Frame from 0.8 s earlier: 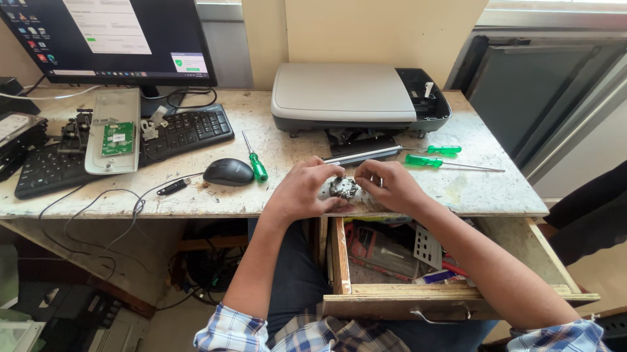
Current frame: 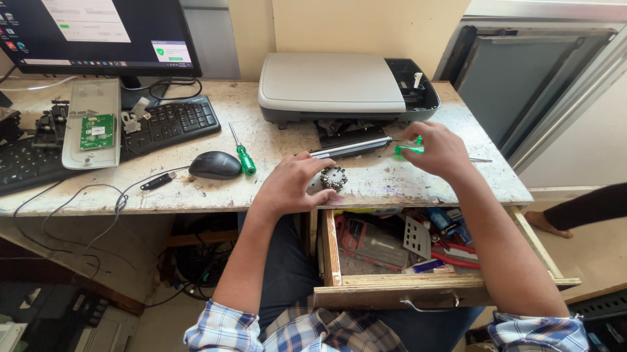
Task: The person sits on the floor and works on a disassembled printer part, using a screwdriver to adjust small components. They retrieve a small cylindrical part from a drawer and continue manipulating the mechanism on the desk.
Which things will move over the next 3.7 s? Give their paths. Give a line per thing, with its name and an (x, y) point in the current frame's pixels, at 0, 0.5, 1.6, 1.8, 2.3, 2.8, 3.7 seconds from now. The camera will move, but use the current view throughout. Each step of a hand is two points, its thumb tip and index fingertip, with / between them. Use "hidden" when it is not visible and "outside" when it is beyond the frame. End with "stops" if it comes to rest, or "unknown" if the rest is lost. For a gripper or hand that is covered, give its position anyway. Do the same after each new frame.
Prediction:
long green-handled screwdriver: (421, 153) (420, 137) (407, 132) (405, 133) (397, 136) (403, 135) (410, 132)
left hand: (333, 196)/(332, 164) (331, 198)/(338, 165) (326, 198)/(338, 167) (326, 197)/(338, 168) (324, 192)/(330, 167) (325, 188)/(328, 177) (328, 176)/(324, 168)
right hand: (404, 153)/(407, 140) (438, 136)/(420, 127) (438, 103)/(434, 92) (433, 104)/(431, 92) (418, 112)/(424, 103) (432, 107)/(439, 102) (449, 102)/(450, 102)

